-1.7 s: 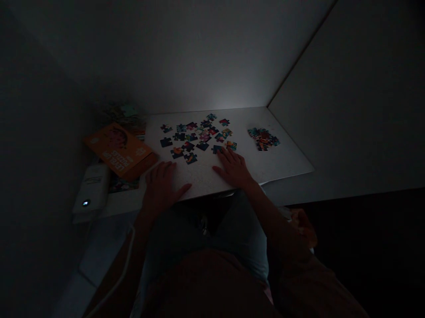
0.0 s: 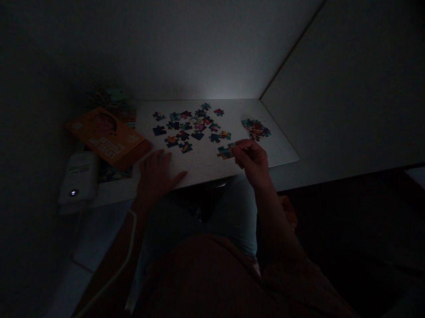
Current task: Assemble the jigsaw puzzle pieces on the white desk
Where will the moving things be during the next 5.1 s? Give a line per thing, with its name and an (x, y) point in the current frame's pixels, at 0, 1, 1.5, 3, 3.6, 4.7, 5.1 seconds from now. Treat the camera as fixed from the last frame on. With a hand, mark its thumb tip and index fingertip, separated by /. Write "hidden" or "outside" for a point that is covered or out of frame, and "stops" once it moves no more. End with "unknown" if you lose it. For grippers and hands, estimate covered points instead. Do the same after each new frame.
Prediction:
teal and yellow puzzle piece: (226, 152) (217, 159) (218, 157) (216, 162) (218, 155) stops
orange and teal puzzle piece: (225, 135) (225, 135) (226, 135) (205, 164) (186, 166) (181, 167) (181, 167)
left hand: (183, 170)/(170, 155) (182, 170)/(170, 155) (183, 171)/(171, 155) (203, 169)/(202, 158) (184, 170)/(183, 161) (181, 173)/(177, 165) (181, 173)/(177, 165)
right hand: (234, 149)/(238, 152) (223, 157)/(224, 152) (225, 139)/(229, 132) (213, 168)/(215, 158) (216, 159)/(215, 156) (176, 150)/(179, 138) (176, 149)/(178, 137)

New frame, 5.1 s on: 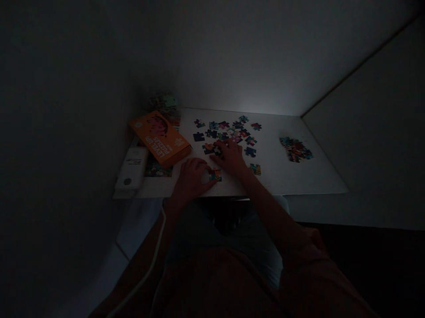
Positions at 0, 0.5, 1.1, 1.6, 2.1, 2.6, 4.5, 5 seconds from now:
dark multicolored puzzle piece: (218, 151) (230, 153) stops
right hand: (211, 155)/(214, 144) (229, 154)/(229, 146) (263, 152)/(263, 149) (261, 153)/(260, 144) (260, 153)/(267, 140) (260, 153)/(262, 145) stops

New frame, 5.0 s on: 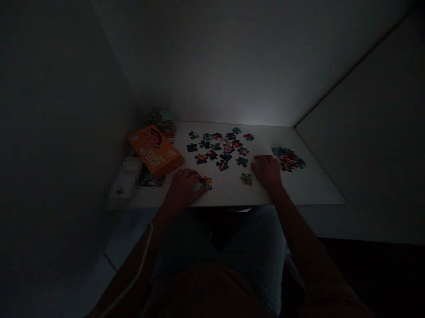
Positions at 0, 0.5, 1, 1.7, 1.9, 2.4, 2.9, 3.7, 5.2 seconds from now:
teal and pink puzzle piece: (243, 151) (243, 151) (243, 151) (243, 151) (244, 152) (242, 152) (227, 169) (219, 183) (219, 183)
left hand: (204, 188)/(203, 180) (203, 186)/(203, 178) (203, 185)/(204, 178) (203, 186)/(205, 177) (203, 186)/(205, 176) (204, 187)/(205, 177) (205, 187)/(204, 176) (207, 191)/(214, 184) (208, 189)/(216, 183)
right hand: (253, 163)/(255, 158) (253, 163)/(255, 157) (253, 162)/(256, 156) (244, 152)/(249, 150) (240, 151)/(244, 150) (238, 153)/(243, 148) (231, 169)/(231, 155) (236, 178)/(232, 172) (250, 177)/(252, 170)

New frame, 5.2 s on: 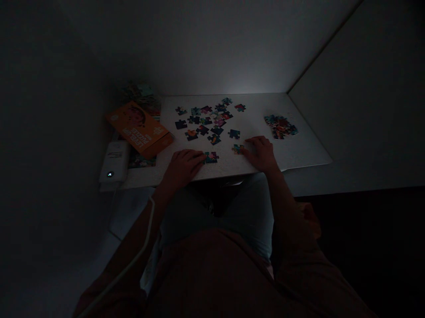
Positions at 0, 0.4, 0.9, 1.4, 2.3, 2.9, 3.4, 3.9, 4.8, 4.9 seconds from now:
pink and purple puzzle piece: (207, 110) (207, 110) (207, 110) (207, 110) (208, 111) (233, 135) (239, 148) (239, 148) (244, 141) (244, 141)
right hand: (241, 148)/(244, 142) (241, 148)/(244, 142) (242, 148)/(244, 142) (238, 150)/(243, 143) (206, 114)/(211, 109) (235, 132)/(234, 132) (241, 145)/(239, 144) (242, 145)/(239, 144) (249, 141)/(252, 140) (249, 142)/(251, 136)

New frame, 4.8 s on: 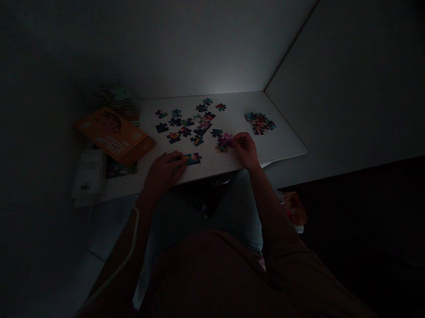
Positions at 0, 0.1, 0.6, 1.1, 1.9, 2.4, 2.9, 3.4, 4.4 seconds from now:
pink and purple puzzle piece: (225, 140) (225, 139) (225, 140) (222, 140) (224, 147) (234, 132) hidden hidden (223, 126)
pink and navy puzzle piece: (205, 124) (205, 124) (205, 124) (205, 124) (205, 124) (205, 124) (205, 124) (209, 128) (228, 133)
right hand: (230, 140)/(233, 139) (230, 140)/(233, 135) (231, 139)/(230, 134) (227, 143)/(229, 138) (228, 141)/(228, 139) (237, 129)/(240, 127) (212, 130)/(214, 126) (205, 128)/(209, 122) (225, 140)/(222, 130)

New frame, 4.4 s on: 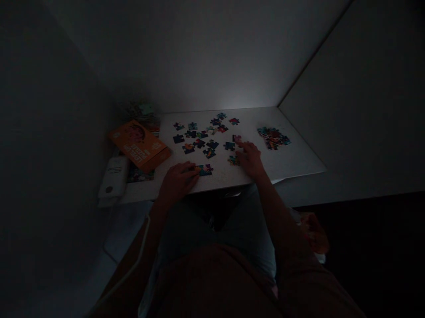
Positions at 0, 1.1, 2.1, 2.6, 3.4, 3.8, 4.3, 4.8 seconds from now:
dark blue patterned puzzle piece: (179, 126) (179, 126) (179, 126) (179, 126) (179, 129) (188, 130) (214, 166) (216, 169)
left hand: (196, 176)/(200, 172) (196, 177)/(200, 173) (197, 177)/(201, 175) (194, 175)/(196, 173) (193, 174)/(194, 172) (193, 173)/(194, 172) (195, 175)/(196, 170) (209, 183)/(214, 170)
right hand: (238, 153)/(235, 142) (234, 155)/(236, 146) (228, 152)/(229, 147) (193, 135)/(191, 128) (180, 135)/(182, 126) (187, 130)/(189, 128) (217, 166)/(217, 163) (221, 164)/(218, 161)

